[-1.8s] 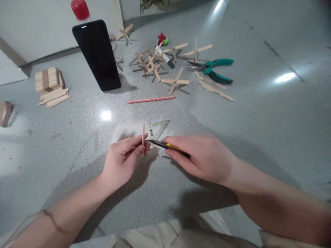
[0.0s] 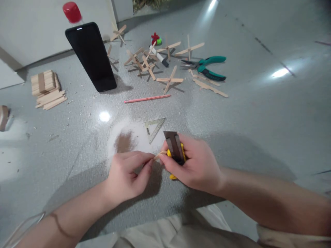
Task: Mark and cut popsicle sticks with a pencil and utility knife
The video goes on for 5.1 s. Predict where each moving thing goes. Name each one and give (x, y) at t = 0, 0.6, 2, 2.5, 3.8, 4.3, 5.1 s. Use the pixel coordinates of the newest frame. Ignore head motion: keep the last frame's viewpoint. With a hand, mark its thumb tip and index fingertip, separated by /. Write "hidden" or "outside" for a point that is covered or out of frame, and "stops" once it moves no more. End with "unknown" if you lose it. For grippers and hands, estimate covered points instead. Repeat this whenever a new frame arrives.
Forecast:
yellow utility knife: (175, 153) (177, 150) (176, 152) (177, 152) (179, 141) (169, 148) (160, 150)
notched wooden popsicle stick: (157, 157) (157, 157) (156, 157) (157, 156) (148, 149) (140, 135) (138, 135)
left hand: (150, 162)/(156, 162) (151, 162)/(155, 162) (151, 161)/(155, 166) (152, 161)/(155, 165) (144, 147)/(141, 141) (136, 145)/(128, 154) (138, 146)/(135, 149)
right hand: (160, 154)/(167, 157) (161, 153)/(166, 154) (160, 154)/(166, 155) (161, 154)/(167, 155) (163, 148)/(166, 137) (162, 151)/(157, 149) (155, 152)/(149, 136)

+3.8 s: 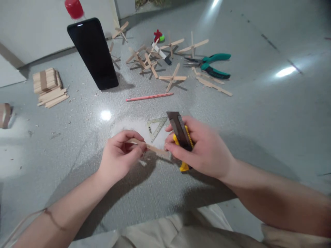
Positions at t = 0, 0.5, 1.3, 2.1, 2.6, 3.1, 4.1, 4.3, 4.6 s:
yellow utility knife: (182, 139) (171, 147) (162, 148) (163, 147) (165, 147) stops
notched wooden popsicle stick: (150, 147) (142, 133) (140, 133) (144, 133) (143, 131) (145, 131) stops
left hand: (145, 146)/(143, 139) (138, 143)/(130, 152) (140, 144)/(137, 147) (142, 146)/(143, 148) (140, 145)/(141, 146) (143, 146)/(143, 146) (143, 146)/(142, 146) (143, 146)/(142, 146) (145, 147)/(144, 147)
right hand: (166, 146)/(168, 136) (164, 150)/(159, 147) (157, 150)/(151, 135) (161, 147)/(153, 133) (161, 148)/(154, 133) (160, 148)/(152, 134) (164, 144)/(153, 133) stops

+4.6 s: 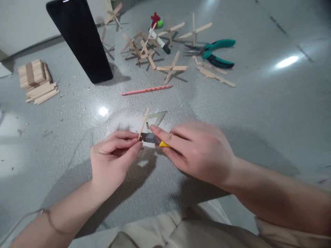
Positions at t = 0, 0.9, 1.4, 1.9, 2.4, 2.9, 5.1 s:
yellow utility knife: (163, 143) (170, 138) (188, 135) (185, 146) (181, 143) (184, 138) (199, 142)
notched wooden popsicle stick: (142, 129) (139, 128) (153, 141) (148, 146) (144, 145) (147, 140) (168, 140)
left hand: (140, 145)/(140, 145) (135, 139)/(133, 138) (140, 149)/(141, 148) (142, 151)/(142, 145) (143, 149)/(138, 143) (133, 146)/(130, 138) (145, 162)/(133, 166)
right hand: (162, 141)/(150, 129) (166, 137)/(157, 127) (164, 138)/(172, 147) (161, 145)/(172, 157) (158, 146)/(162, 155) (160, 140)/(164, 148) (176, 138)/(186, 144)

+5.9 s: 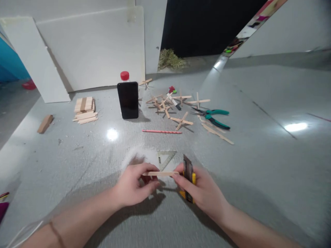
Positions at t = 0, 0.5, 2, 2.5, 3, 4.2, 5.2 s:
yellow utility knife: (189, 179) (188, 177) (187, 153) (188, 147) (188, 147) (200, 150) (200, 150)
notched wooden popsicle stick: (160, 174) (160, 172) (136, 135) (136, 135) (136, 135) (139, 138) (153, 149)
plain wooden popsicle stick: hidden hidden hidden hidden hidden (170, 153) (163, 160)
left hand: (157, 183)/(158, 175) (155, 174)/(156, 178) (109, 134)/(103, 127) unknown
right hand: (171, 173)/(176, 183) (171, 172)/(175, 180) (182, 154)/(185, 156) (183, 149)/(185, 143) (183, 149)/(185, 141) (175, 158)/(173, 160) (170, 167)/(164, 164)

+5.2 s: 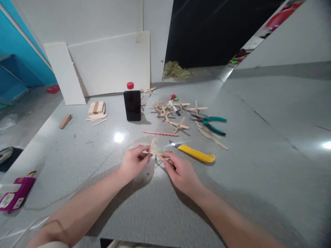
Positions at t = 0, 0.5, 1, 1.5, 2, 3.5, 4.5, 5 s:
notched wooden popsicle stick: (152, 147) (153, 147) (155, 151) (154, 168) (160, 172) (137, 143) (139, 143) (136, 141)
plain wooden popsicle stick: (158, 156) (160, 160) (159, 161) (159, 171) (159, 173) (169, 153) (168, 152) (163, 156)
left hand: (151, 155)/(152, 150) (150, 160)/(153, 150) (150, 157)/(155, 155) (154, 171)/(158, 166) (161, 180)/(165, 168) (141, 142)/(140, 143) (141, 142)/(140, 139) (139, 139)/(137, 135)
right hand: (163, 161)/(159, 160) (163, 163)/(157, 160) (162, 162)/(159, 167) (161, 169)/(162, 179) (161, 173)/(159, 183) (175, 157)/(177, 167) (171, 157)/(165, 156) (166, 162)/(159, 158)

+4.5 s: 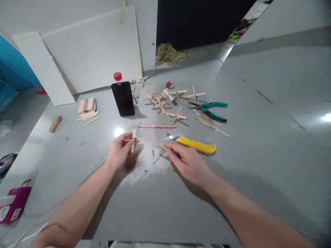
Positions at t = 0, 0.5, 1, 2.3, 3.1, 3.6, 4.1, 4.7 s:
plain wooden popsicle stick: (164, 147) (160, 152) (156, 150) (156, 156) (145, 155) (149, 157) stops
clear triangular ruler: (158, 153) (158, 153) (158, 153) (158, 153) (157, 149) (161, 153) (162, 155) (159, 160)
left hand: (135, 139)/(134, 136) (133, 136)/(130, 132) (132, 136)/(132, 132) (147, 157)/(153, 155) (145, 151)/(143, 143) (147, 155)/(149, 151) (150, 160)/(155, 153) (154, 164)/(152, 150)
right hand: (168, 153)/(162, 152) (163, 158)/(156, 154) (160, 156)/(157, 155) (160, 156)/(158, 158) (161, 163)/(159, 154) (168, 162)/(162, 160) (175, 153)/(166, 152) (163, 179)/(160, 170)

